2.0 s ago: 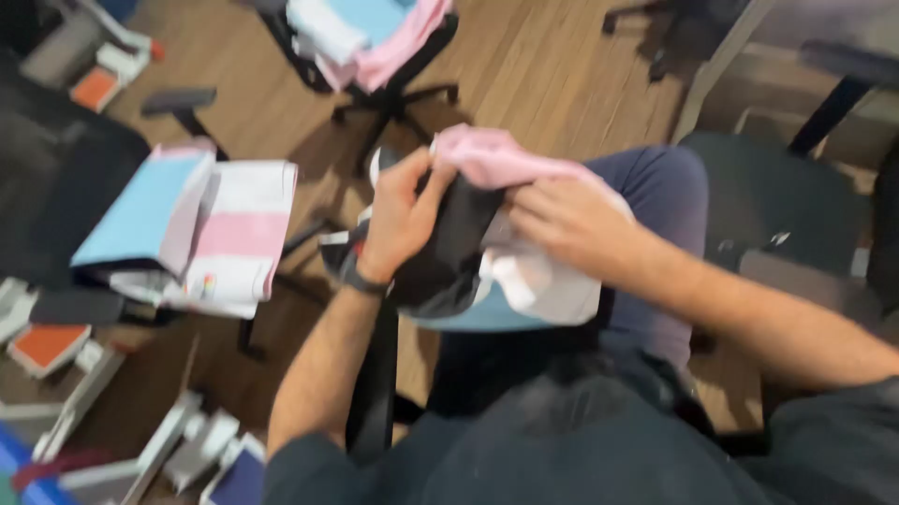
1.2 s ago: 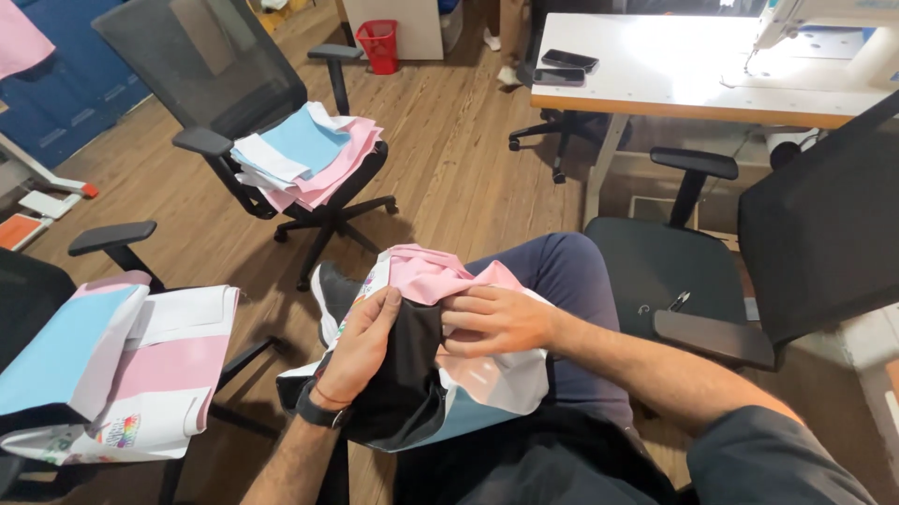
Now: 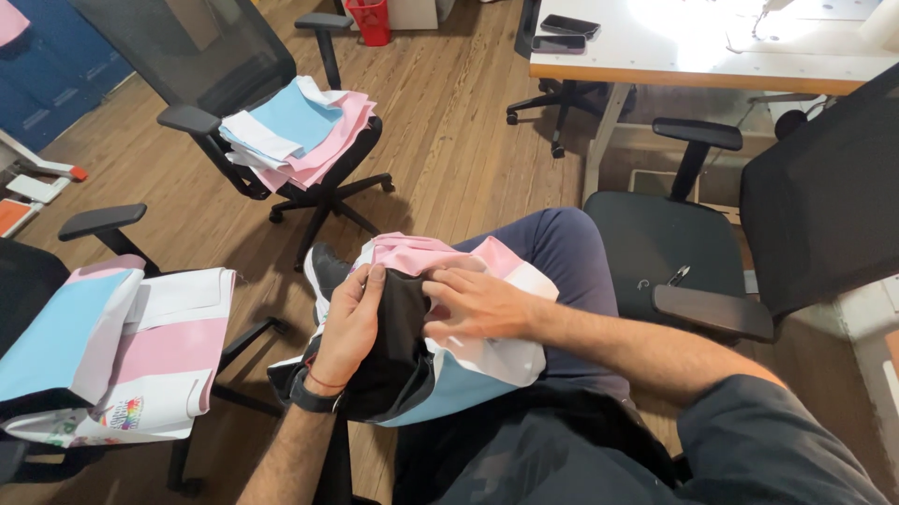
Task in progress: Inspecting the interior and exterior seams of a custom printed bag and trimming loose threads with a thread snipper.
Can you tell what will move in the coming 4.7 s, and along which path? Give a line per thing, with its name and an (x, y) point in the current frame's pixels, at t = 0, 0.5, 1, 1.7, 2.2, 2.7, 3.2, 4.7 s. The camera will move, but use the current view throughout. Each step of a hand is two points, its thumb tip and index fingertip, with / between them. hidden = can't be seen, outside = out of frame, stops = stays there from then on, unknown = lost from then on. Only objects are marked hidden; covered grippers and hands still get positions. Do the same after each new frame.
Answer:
pink, white, blue and black printed bag: (421, 331) (424, 327) (417, 315) (454, 321) (435, 320) (424, 322) stops
left hand: (379, 268)/(400, 278) (384, 276)/(393, 296) (389, 295)/(405, 308) (409, 272)/(438, 256) (384, 290)/(367, 292) (402, 318)/(376, 310) (418, 320)/(389, 308) (297, 233)/(304, 233)
right hand: (446, 327)/(428, 323) (444, 328)/(455, 288) (459, 317)/(447, 269) (445, 328)/(427, 260) (523, 343)/(534, 321) (506, 316)/(488, 305) (489, 331)/(478, 315) (512, 312)/(495, 302)

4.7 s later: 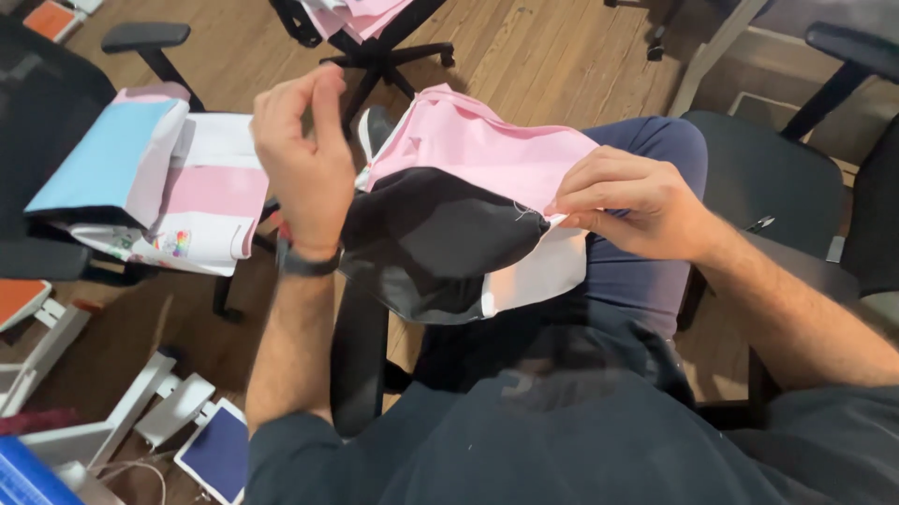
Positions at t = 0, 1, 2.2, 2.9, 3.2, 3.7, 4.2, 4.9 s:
pink, white, blue and black printed bag: (464, 210) (482, 211) (515, 188) (470, 222) (449, 223) (468, 193) (427, 194) (410, 202)
small black thread snipper: (760, 224) (760, 224) (760, 224) (749, 227) (754, 227) (702, 76) (568, 206) (560, 222)
left hand: (339, 82)/(347, 84) (511, 244)/(514, 223) (529, 185)/(519, 187) (438, 275)/(439, 273) (433, 279)/(436, 274) (483, 221)/(471, 223) (500, 186)/(490, 182) (506, 201)/(493, 194)
right hand: (568, 222)/(554, 206) (555, 239)/(541, 226) (607, 239)/(629, 189) (736, 210)/(754, 216) (751, 206)/(752, 217) (700, 79)/(684, 71) (561, 230)/(570, 190) (543, 226)/(554, 201)

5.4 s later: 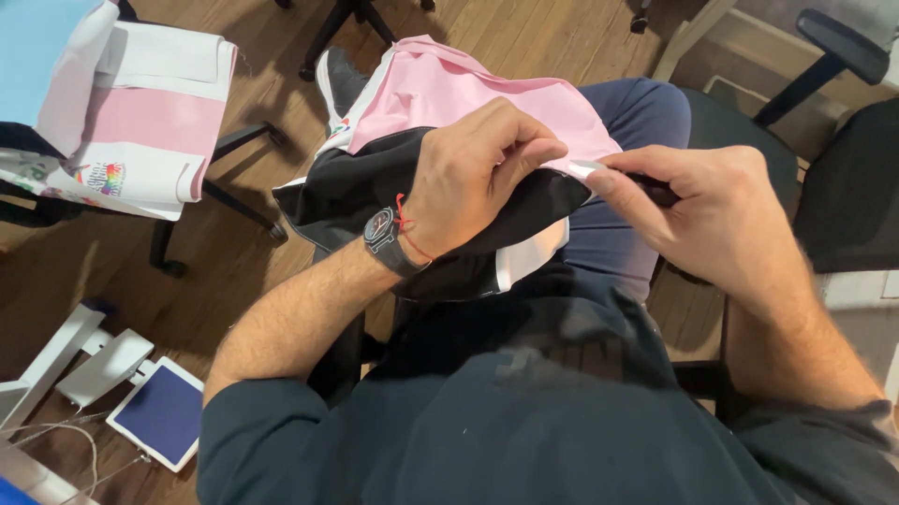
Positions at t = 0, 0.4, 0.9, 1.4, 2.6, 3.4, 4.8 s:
pink, white, blue and black printed bag: (449, 154) (448, 157) (465, 163) (482, 171) (481, 147) (497, 157) (614, 166)
small black thread snipper: (618, 178) (584, 182) (584, 186) (622, 160) (580, 45) (699, 15) (747, 182)
left hand: (558, 151)/(543, 146) (564, 155)/(550, 150) (552, 157)/(541, 155) (338, 60)/(341, 55) (515, 167)/(465, 183) (412, 121)/(387, 120) (546, 176)/(503, 117)
right hand: (598, 177)/(606, 158) (588, 182)/(589, 175) (589, 182)/(583, 192) (609, 170)/(597, 174) (524, 16)/(582, 34) outside/(606, 48) (630, 139)/(676, 158)

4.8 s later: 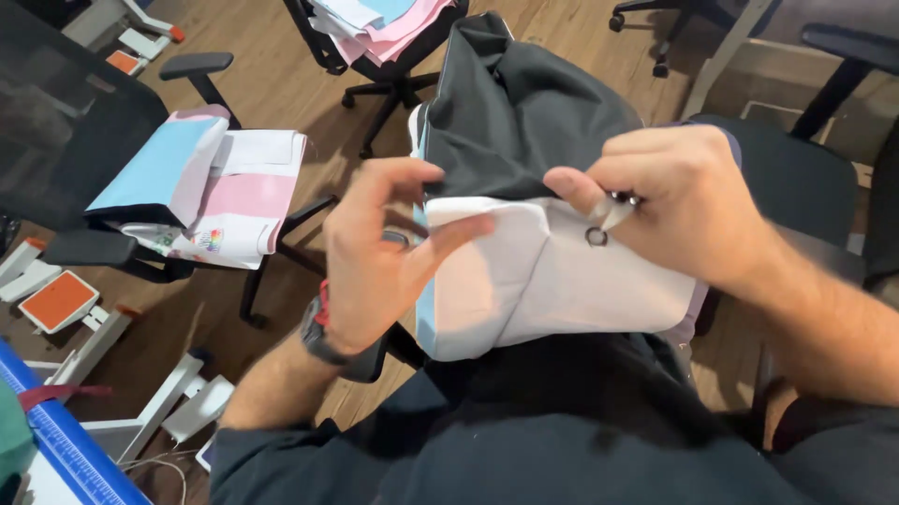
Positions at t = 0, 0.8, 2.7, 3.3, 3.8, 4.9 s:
pink, white, blue and black printed bag: (541, 203) (578, 199) (533, 124) (569, 188) (582, 179) (572, 188)
small black thread snipper: (620, 206) (655, 178) hidden hidden (752, 122) hidden
left hand: (482, 216)/(439, 175) (554, 176)/(530, 105) outside/(376, 7) (445, 185)/(440, 201) (451, 201)/(434, 230) (512, 229)/(496, 244)
right hand: (555, 181)/(606, 192) (595, 149)/(641, 185) (720, 184)/(691, 204) (696, 151)/(685, 188) (732, 114)/(715, 147) (671, 167)/(685, 206)

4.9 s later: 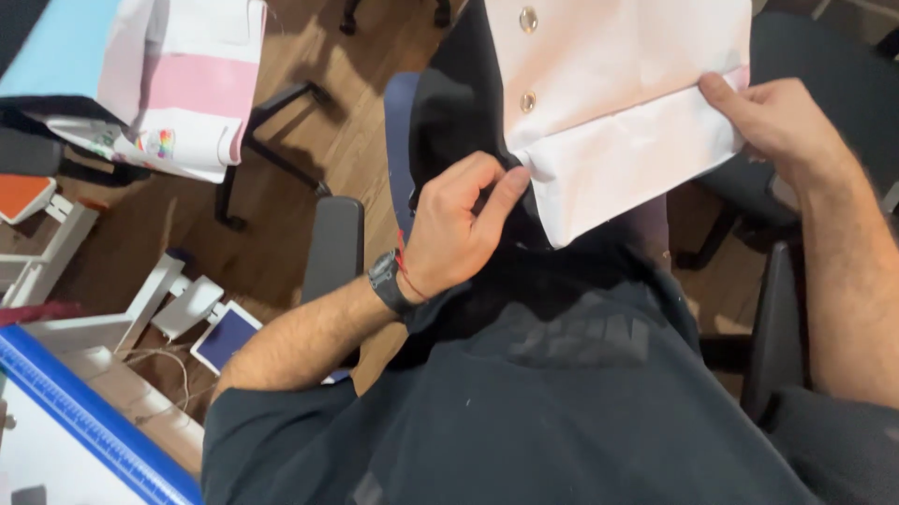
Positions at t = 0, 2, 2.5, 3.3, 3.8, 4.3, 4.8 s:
pink, white, blue and black printed bag: (597, 112) (560, 149) (585, 133) (569, 119) (579, 125) (608, 126) (619, 115)
small black thread snipper: hidden hidden hidden hidden (733, 157) (866, 92) (882, 57)
left hand: (522, 176)/(501, 192) (516, 245)/(536, 239) (523, 224)/(534, 217) (570, 134)/(586, 104) (522, 72)/(525, 56) (505, 114)/(502, 123) (551, 42)/(538, 54)
right hand: (719, 84)/(724, 134) (814, 103)/(828, 99) unknown

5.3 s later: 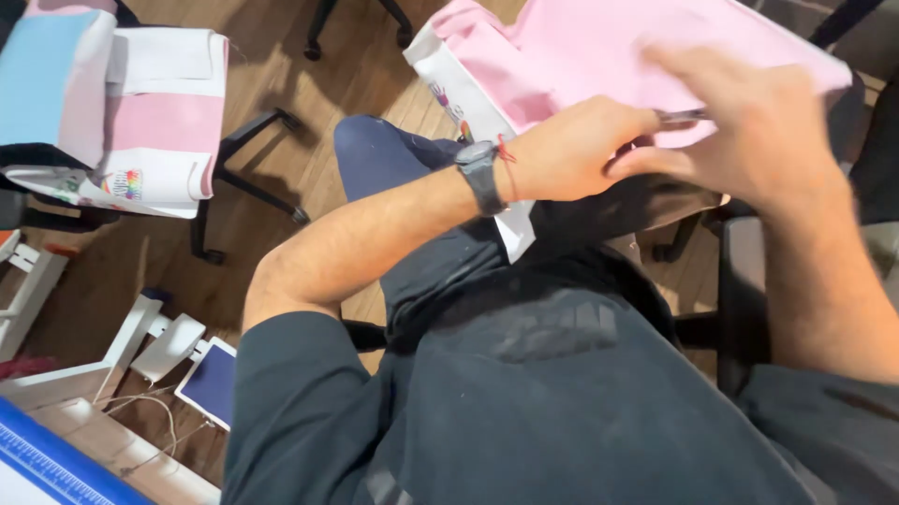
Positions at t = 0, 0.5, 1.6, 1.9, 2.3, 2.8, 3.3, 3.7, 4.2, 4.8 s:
pink, white, blue and black printed bag: (618, 98) (635, 106) (623, 95) (620, 99) (610, 93) (644, 79) (668, 91) (664, 93) (654, 106) (638, 89)
small black thread snipper: (681, 118) (622, 180) (603, 213) (596, 217) (582, 228) (710, 173) (670, 180) (638, 185) (583, 99) outside
left hand: (643, 162)/(676, 122) (494, 20)/(475, 11) (441, 8)/outside (444, 22)/outside outside (429, 47)/(429, 24) (453, 99)/(437, 100) (459, 67)/(450, 66) (471, 51)/(473, 60) (454, 96)/(447, 89)
right hand: (645, 140)/(677, 49) (588, 202)/(611, 175) (606, 221)/(602, 202) (598, 224)/(596, 206) (585, 236)/(583, 219) (712, 183)/(701, 163) (579, 202)/(604, 151) (590, 200)/(602, 159) (605, 61)/(592, 58) outside/(506, 7)

